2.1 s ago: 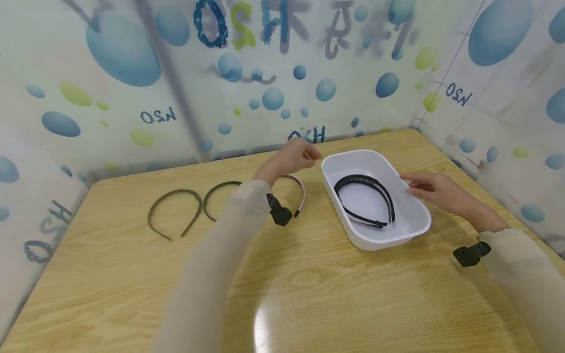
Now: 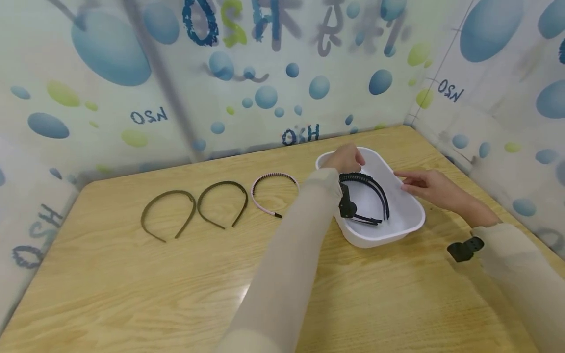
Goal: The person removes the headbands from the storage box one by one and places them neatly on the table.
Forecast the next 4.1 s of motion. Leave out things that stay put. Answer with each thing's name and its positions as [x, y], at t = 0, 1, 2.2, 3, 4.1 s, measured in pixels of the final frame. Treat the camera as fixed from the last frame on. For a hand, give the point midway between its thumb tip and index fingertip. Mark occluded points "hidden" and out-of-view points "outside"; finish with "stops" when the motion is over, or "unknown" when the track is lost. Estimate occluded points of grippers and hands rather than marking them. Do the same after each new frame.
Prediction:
thick black wavy headband: [357, 176] [359, 176] [366, 166] [363, 143] [321, 120]
left hand: [357, 167] [350, 174] [359, 165] [360, 143] [318, 121]

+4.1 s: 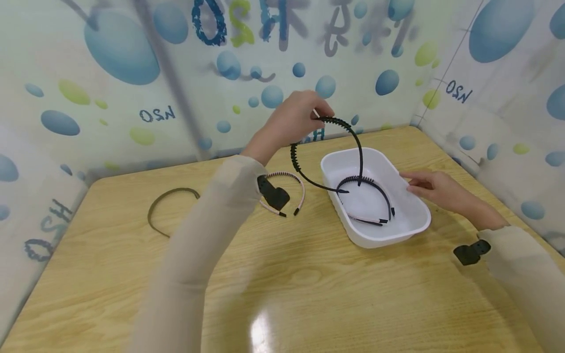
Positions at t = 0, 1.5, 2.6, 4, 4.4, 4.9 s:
thick black wavy headband: [327, 120] [216, 158] [170, 192] [168, 236] [174, 241] [175, 243]
left hand: [324, 121] [213, 159] [169, 195] [167, 238] [174, 241] [177, 243]

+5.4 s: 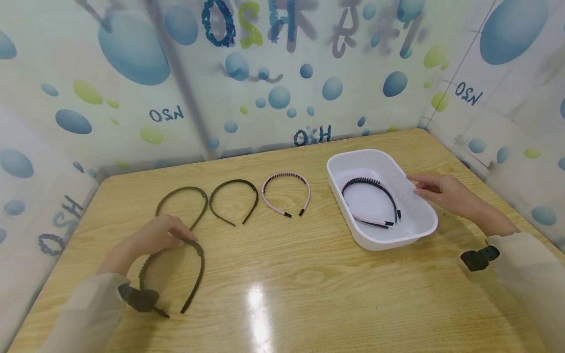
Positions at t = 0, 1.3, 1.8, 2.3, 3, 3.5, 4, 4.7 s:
left hand: [183, 241] [231, 194] [274, 180] [312, 175] [350, 171] [361, 170] [359, 173] [356, 179]

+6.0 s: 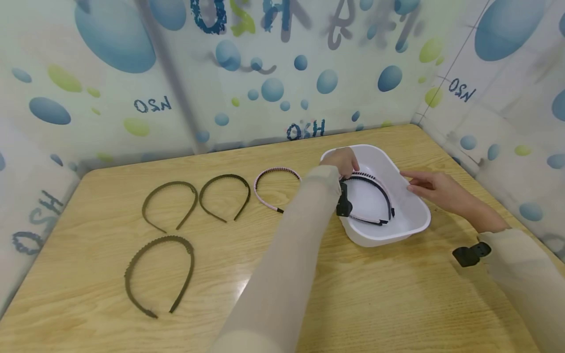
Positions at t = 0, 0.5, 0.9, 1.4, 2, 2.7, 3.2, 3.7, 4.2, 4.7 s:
pink headband with black teeth: [358, 174] [360, 167] [361, 157] [363, 142] [371, 129] [355, 129] [332, 140] [302, 156] [274, 170] [253, 186]
left hand: [348, 173] [350, 168] [352, 160] [352, 144] [359, 133] [345, 132] [326, 142] [297, 158] [269, 171] [249, 188]

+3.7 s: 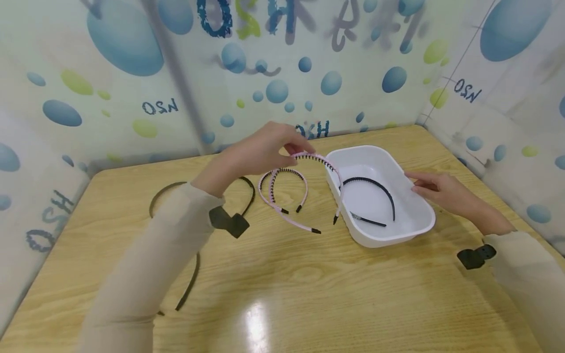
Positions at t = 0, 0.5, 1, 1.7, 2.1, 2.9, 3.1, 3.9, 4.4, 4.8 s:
pink headband with black teeth: [305, 156] [278, 170] [258, 186] [243, 211] [240, 218] [236, 225] stops
left hand: [301, 158] [273, 171] [253, 188] [237, 211] [234, 218] [231, 225] [232, 225] [234, 217] [255, 205] [280, 194]

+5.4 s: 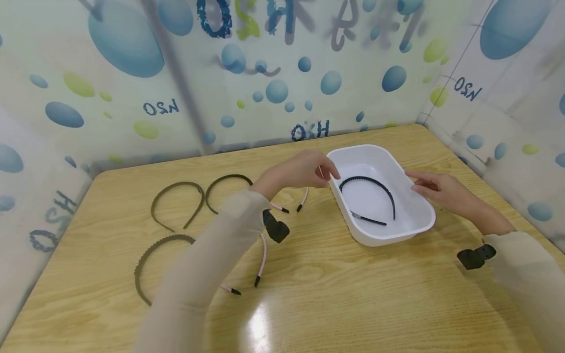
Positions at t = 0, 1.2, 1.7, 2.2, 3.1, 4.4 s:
left hand: [329, 183] [380, 176] [376, 174] [365, 178] [355, 178] [357, 169]

